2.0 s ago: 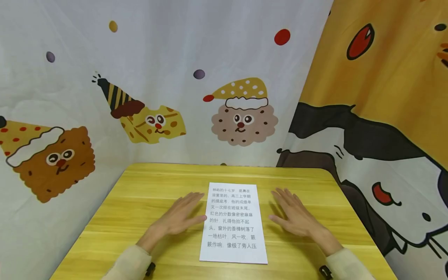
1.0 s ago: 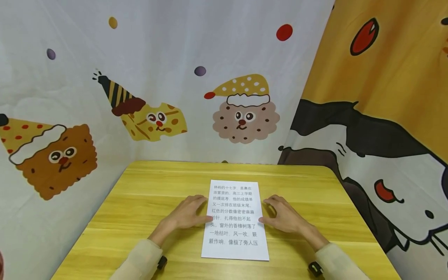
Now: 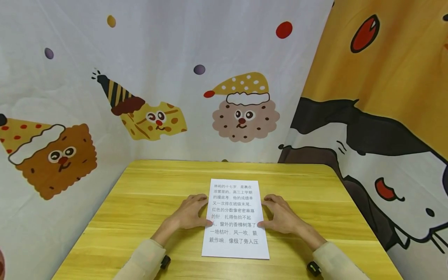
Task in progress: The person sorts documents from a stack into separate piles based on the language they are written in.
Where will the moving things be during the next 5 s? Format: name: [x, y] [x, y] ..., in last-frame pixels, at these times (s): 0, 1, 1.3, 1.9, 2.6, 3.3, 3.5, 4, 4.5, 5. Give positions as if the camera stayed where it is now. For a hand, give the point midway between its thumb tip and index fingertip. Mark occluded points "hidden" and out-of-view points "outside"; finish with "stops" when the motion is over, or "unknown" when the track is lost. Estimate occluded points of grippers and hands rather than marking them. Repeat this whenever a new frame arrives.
white sheet with Chinese text: [235, 214] [235, 214] [235, 214] [235, 213] [236, 209] [224, 204] [216, 202] [198, 202] [181, 205] [172, 209]
left hand: [212, 212] [212, 208] [212, 205] [213, 211] [212, 210] [199, 206] [192, 204] [173, 203] [157, 205] [149, 208]
right hand: [261, 215] [261, 210] [261, 207] [261, 208] [263, 207] [251, 203] [245, 203] [226, 204] [208, 206] [200, 208]

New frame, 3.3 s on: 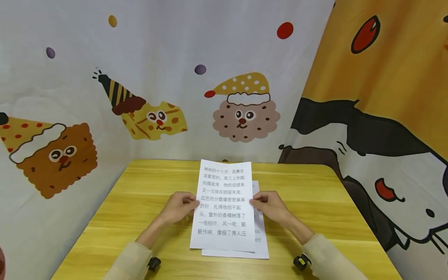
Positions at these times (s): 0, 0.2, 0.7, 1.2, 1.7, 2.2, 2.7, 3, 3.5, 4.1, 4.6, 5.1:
white sheet with Chinese text: [224, 204] [217, 202] [198, 202] [182, 205] [173, 209] stops
left hand: [199, 205] [192, 204] [174, 202] [157, 204] [150, 207] [150, 209] [149, 212] [150, 212] [149, 213] [151, 201] [175, 196] [196, 197]
right hand: [252, 203] [245, 203] [226, 203] [208, 205] [200, 208] [198, 210] [197, 211] [197, 212] [198, 213] [200, 207] [211, 205] [226, 206]

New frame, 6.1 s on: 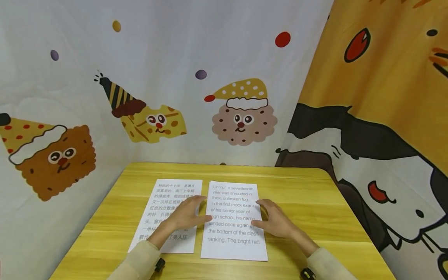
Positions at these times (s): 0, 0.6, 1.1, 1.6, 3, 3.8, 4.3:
white sheet with English text: [234, 216] [234, 216] [234, 216] [234, 216] [233, 215] [233, 213] [238, 207]

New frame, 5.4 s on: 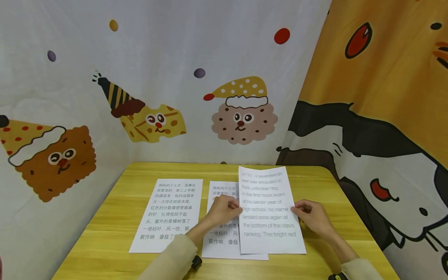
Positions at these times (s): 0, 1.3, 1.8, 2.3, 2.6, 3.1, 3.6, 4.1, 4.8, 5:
white sheet with English text: [267, 208] [296, 215] stops
left hand: [243, 212] [273, 217] [275, 216] [273, 217] [272, 216] [271, 214] [269, 206] [260, 205] [235, 201] [229, 202]
right hand: [294, 210] [321, 212] [323, 214] [324, 217] [324, 218] [323, 217] [315, 209] [306, 209] [283, 208] [278, 209]

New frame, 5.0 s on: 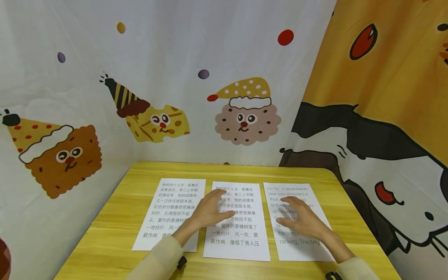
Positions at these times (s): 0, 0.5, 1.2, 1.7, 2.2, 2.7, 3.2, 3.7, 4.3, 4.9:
left hand: [231, 202] [220, 206] [215, 211] [215, 213] [215, 212] [216, 208] [214, 208] [216, 213] stops
right hand: [280, 210] [269, 214] [265, 219] [264, 221] [263, 220] [264, 217] [263, 214] [262, 215] stops

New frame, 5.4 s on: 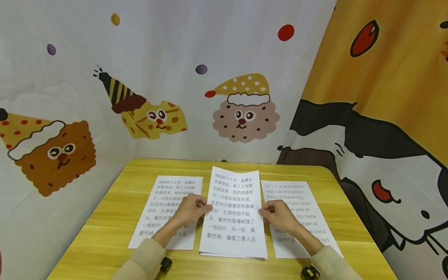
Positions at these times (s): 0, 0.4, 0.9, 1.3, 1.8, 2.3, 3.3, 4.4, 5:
white sheet with Chinese text: [234, 209] [232, 207] [230, 205] [225, 203] [217, 203] [205, 202] [181, 204] [171, 207] [171, 208]
left hand: [211, 210] [209, 206] [205, 205] [200, 204] [192, 201] [180, 201] [156, 202] [146, 204] [146, 205]
right hand: [262, 214] [261, 213] [259, 211] [253, 211] [245, 209] [232, 208] [208, 209] [197, 211] [197, 211]

